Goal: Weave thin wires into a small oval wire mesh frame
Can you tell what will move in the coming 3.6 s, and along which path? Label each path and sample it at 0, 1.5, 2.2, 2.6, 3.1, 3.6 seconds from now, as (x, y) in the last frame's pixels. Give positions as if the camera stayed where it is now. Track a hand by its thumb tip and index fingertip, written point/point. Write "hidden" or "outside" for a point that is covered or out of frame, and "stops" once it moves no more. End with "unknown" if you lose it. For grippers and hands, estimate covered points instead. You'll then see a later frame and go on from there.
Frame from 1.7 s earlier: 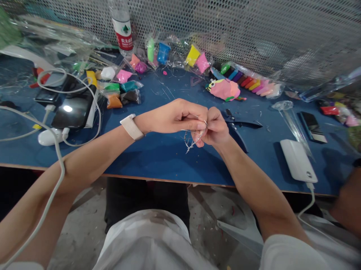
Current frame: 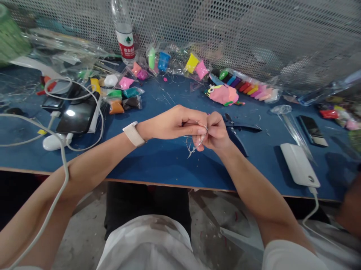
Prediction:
oval wire mesh frame: (195, 143) (192, 122) (194, 117) (196, 116) (195, 111) (197, 109)
left hand: (213, 136)/(199, 140) (191, 111)/(188, 118) (193, 108)/(190, 118) (194, 110)/(189, 120) (193, 125)/(190, 116) (191, 118)/(190, 120)
right hand: (206, 127)/(202, 141) (194, 104)/(186, 114) (193, 105)/(186, 109) (195, 106)/(187, 111) (200, 100)/(189, 110) (204, 99)/(191, 105)

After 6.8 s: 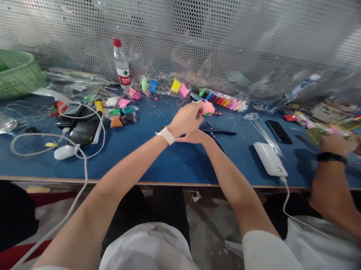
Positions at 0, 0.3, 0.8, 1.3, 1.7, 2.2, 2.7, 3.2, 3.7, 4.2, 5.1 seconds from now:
dark blue wire cutter pliers: (213, 133) (213, 133) (213, 133) (213, 133) (213, 133) (212, 133) (199, 111) (188, 109) (189, 106) (191, 103) (188, 107)
thin silver wire piece: hidden hidden hidden (169, 110) (156, 108) (157, 110) (165, 86) (176, 92) (184, 98) (186, 99) (184, 105)
left hand: (195, 117)/(201, 117) (162, 112)/(167, 112) (158, 112)/(158, 113) (162, 110)/(162, 111) (155, 104)/(154, 104) (156, 105)/(155, 106) (161, 85)/(164, 86) (178, 87)/(175, 91) (187, 99)/(184, 100) (188, 103)/(186, 105) (184, 109)/(183, 113)
right hand: (175, 140)/(170, 127) (175, 141)/(169, 128) (175, 141)/(169, 129) (174, 134)/(173, 124) (189, 134)/(191, 122) (210, 139)/(213, 133) (201, 113)/(193, 111) (186, 112)/(189, 123) (190, 110)/(189, 120) (192, 107)/(192, 120) (187, 111)/(190, 122)

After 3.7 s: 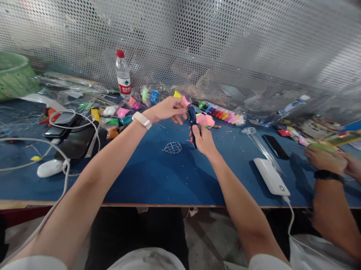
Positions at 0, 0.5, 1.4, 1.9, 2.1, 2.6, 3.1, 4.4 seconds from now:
left hand: (190, 113)/(186, 112) (191, 117)/(188, 118) (187, 123)/(185, 126) (192, 118)/(186, 122) (192, 119)/(186, 122) (191, 118)/(190, 119) (188, 118)/(189, 120) (187, 128)/(194, 117)

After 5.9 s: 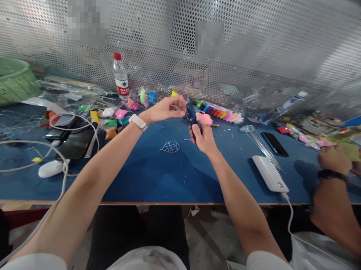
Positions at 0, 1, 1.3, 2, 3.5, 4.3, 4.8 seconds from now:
dark blue wire cutter pliers: (192, 118) (195, 119) (208, 119) (201, 120) (196, 121) (196, 123) (194, 124)
left hand: (187, 117)/(187, 110) (186, 112)/(186, 117) (180, 107)/(178, 111) (183, 108)/(187, 111) (185, 112)/(185, 115) (185, 112)/(185, 114) (182, 111)/(186, 111)
right hand: (192, 122)/(191, 131) (204, 113)/(190, 128) (219, 107)/(199, 122) (210, 110)/(192, 126) (203, 111)/(184, 123) (205, 109)/(184, 125) (201, 112)/(187, 128)

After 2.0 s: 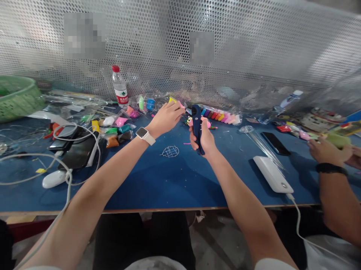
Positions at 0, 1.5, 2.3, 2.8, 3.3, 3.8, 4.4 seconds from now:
dark blue wire cutter pliers: (197, 124) (192, 126) (192, 128) (191, 129) (194, 129) (206, 133) (217, 143)
thin silver wire piece: (186, 112) (185, 113) (185, 115) (178, 112) (171, 109) (179, 127) (189, 127)
left hand: (179, 114)/(184, 116) (182, 117)/(182, 120) (182, 117)/(183, 119) (179, 116)/(183, 116) (169, 107)/(171, 109) (180, 119)/(179, 119) (185, 129)/(186, 130)
right hand: (205, 114)/(190, 130) (199, 116)/(181, 128) (201, 114)/(182, 130) (197, 117)/(185, 133) (198, 118)/(187, 136) (194, 136)/(198, 131) (189, 125)/(191, 128)

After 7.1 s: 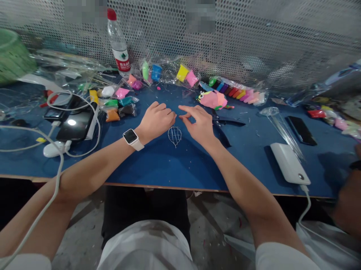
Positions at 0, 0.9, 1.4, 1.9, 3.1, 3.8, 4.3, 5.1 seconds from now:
oval wire mesh frame: (175, 136) (175, 136) (175, 136) (175, 136) (175, 137) (174, 137) (174, 137) (182, 125)
thin silver wire piece: (178, 116) (175, 122) (175, 123) (175, 126) (176, 126) (176, 126) (177, 125) (180, 117)
left hand: (175, 114)/(171, 124) (170, 125)/(169, 128) (170, 125)/(173, 125) (171, 126)/(172, 128) (176, 127)/(176, 128) (176, 128)/(176, 128) (177, 128)/(175, 129) (178, 120)/(177, 126)
right hand: (180, 116)/(174, 109) (178, 121)/(178, 124) (176, 122)/(178, 125) (177, 125)/(178, 126) (175, 122)/(176, 125) (175, 125)/(177, 128) (178, 125)/(178, 126) (183, 119)/(180, 121)

